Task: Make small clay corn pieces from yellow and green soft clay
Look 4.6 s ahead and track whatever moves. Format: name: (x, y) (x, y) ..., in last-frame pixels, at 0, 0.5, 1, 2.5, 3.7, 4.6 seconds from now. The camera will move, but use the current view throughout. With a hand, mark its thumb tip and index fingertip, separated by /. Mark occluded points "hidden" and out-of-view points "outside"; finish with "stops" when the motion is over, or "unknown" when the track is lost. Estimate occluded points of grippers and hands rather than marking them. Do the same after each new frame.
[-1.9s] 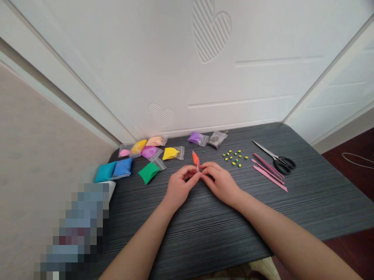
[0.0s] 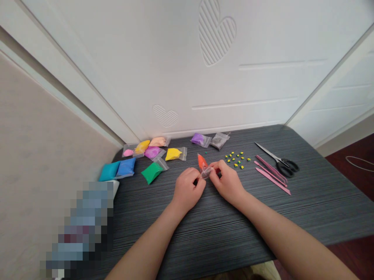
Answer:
bag of orange-red clay: (203, 165) (202, 175) (203, 176) stops
left hand: (201, 179)/(200, 185) (209, 183)/(205, 167) (205, 181)/(204, 169) (199, 178)/(199, 173) stops
right hand: (212, 172)/(211, 171) (214, 173)/(213, 174) (211, 178)/(204, 179) (211, 178)/(206, 176) (209, 179)/(203, 177) (208, 181)/(204, 182)

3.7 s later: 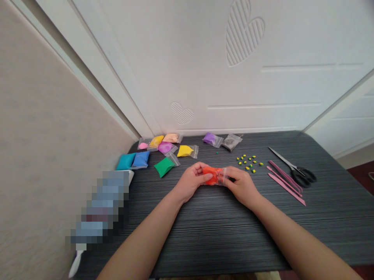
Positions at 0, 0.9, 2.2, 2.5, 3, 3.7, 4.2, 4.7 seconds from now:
bag of orange-red clay: (213, 176) (213, 176) (203, 165) (203, 165) (202, 165) (203, 166) (203, 165) (206, 168)
small orange-red clay piece: hidden hidden (232, 167) (230, 167) (225, 170) (219, 174) (219, 180) (219, 181)
left hand: (212, 176)/(211, 171) (213, 177)/(210, 172) (198, 164)/(199, 161) (198, 164)/(199, 161) (199, 164)/(199, 161) (199, 164)/(199, 161) (199, 164)/(199, 161) (202, 167)/(202, 162)
right hand: (221, 179)/(215, 176) (221, 180)/(216, 181) (236, 168)/(234, 164) (234, 167)/(229, 165) (232, 168)/(226, 164) (223, 177)/(215, 174) (221, 182)/(218, 182) (228, 173)/(221, 170)

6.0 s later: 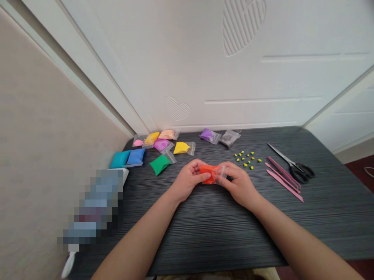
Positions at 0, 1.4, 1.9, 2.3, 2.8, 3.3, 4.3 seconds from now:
bag of orange-red clay: (210, 174) (189, 154) (185, 155) (188, 154) (188, 154) (187, 154) (196, 156)
left hand: (211, 176)/(208, 169) (185, 154)/(186, 151) (183, 154)/(184, 151) (184, 154)/(185, 151) (184, 154)/(185, 150) (184, 154)/(185, 150) (192, 158)/(181, 143)
right hand: (217, 177)/(213, 176) (210, 171)/(206, 170) (205, 174)/(202, 171) (217, 167)/(213, 164) (219, 170)/(215, 168) (212, 168)/(209, 168) (224, 160)/(222, 156)

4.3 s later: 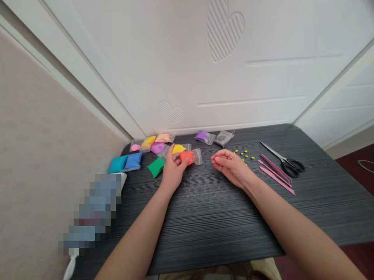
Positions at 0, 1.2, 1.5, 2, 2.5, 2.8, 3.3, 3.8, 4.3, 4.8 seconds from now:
bag of green clay: (157, 166) (157, 166) (157, 166) (165, 161) (168, 171) (188, 180) (190, 177) (197, 160) stops
left hand: (187, 159)/(176, 145) (190, 161)/(186, 150) (190, 161)/(186, 150) (174, 162)/(165, 151) (163, 156)/(165, 150) (181, 160)/(184, 153) (182, 161)/(184, 156) (201, 172)/(198, 174) (198, 170)/(199, 172) (199, 173)/(200, 178)
right hand: (216, 159)/(214, 156) (218, 161)/(216, 153) (217, 161)/(217, 157) (209, 171)/(209, 171) (213, 167)/(208, 165) (197, 184)/(193, 183) (198, 181)/(196, 183) (204, 175)/(201, 177) (204, 174)/(202, 175) (205, 175)/(201, 173)

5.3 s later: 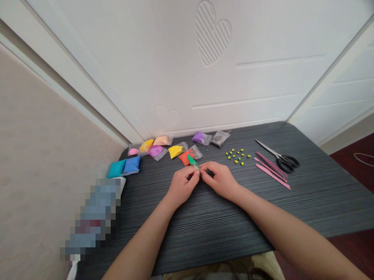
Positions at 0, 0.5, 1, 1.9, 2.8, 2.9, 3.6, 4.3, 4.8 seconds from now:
bag of green clay: (193, 163) (196, 167) (195, 168) (191, 172) (196, 170) (196, 170) (198, 173) (197, 176) (201, 180)
small green clay piece: (207, 150) (207, 150) (207, 150) hidden (213, 162) (214, 162) hidden hidden hidden
left hand: (199, 173)/(198, 181) (197, 175)/(197, 181) (203, 175)/(196, 158) (201, 177)/(195, 160) (204, 177)/(197, 160) (205, 177)/(197, 159) (208, 182)/(203, 162) (204, 179)/(203, 168) (202, 180)/(205, 170)
right hand: (203, 174)/(199, 174) (207, 167)/(205, 169) (209, 159)/(205, 162) (197, 167)/(194, 167) (215, 162)/(213, 163) (216, 162)/(214, 162) (205, 173)/(203, 175) (202, 176)/(199, 177) (202, 181)/(206, 168)

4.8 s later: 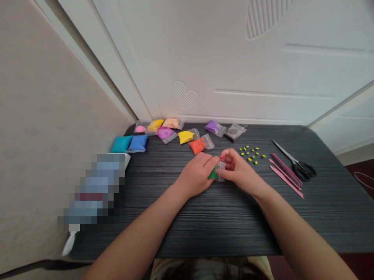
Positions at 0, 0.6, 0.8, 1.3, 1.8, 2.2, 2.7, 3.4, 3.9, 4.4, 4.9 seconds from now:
bag of green clay: (217, 172) (222, 177) (222, 178) (224, 176) (224, 168) (228, 171) (206, 147) (209, 152) stops
left hand: (215, 172)/(219, 162) (217, 177)/(224, 169) (218, 178)/(226, 171) (223, 179)/(229, 167) (222, 171)/(224, 167) (223, 172)/(225, 168) (204, 155)/(207, 147) (207, 160)/(209, 150) stops
right hand: (218, 173)/(222, 160) (218, 177)/(218, 165) (217, 178)/(217, 165) (220, 175)/(220, 166) (224, 169)/(225, 161) (229, 175)/(224, 163) (236, 158)/(233, 153) (235, 168)/(237, 163) (237, 168)/(232, 165) (234, 171)/(238, 169) (239, 183)/(237, 178)

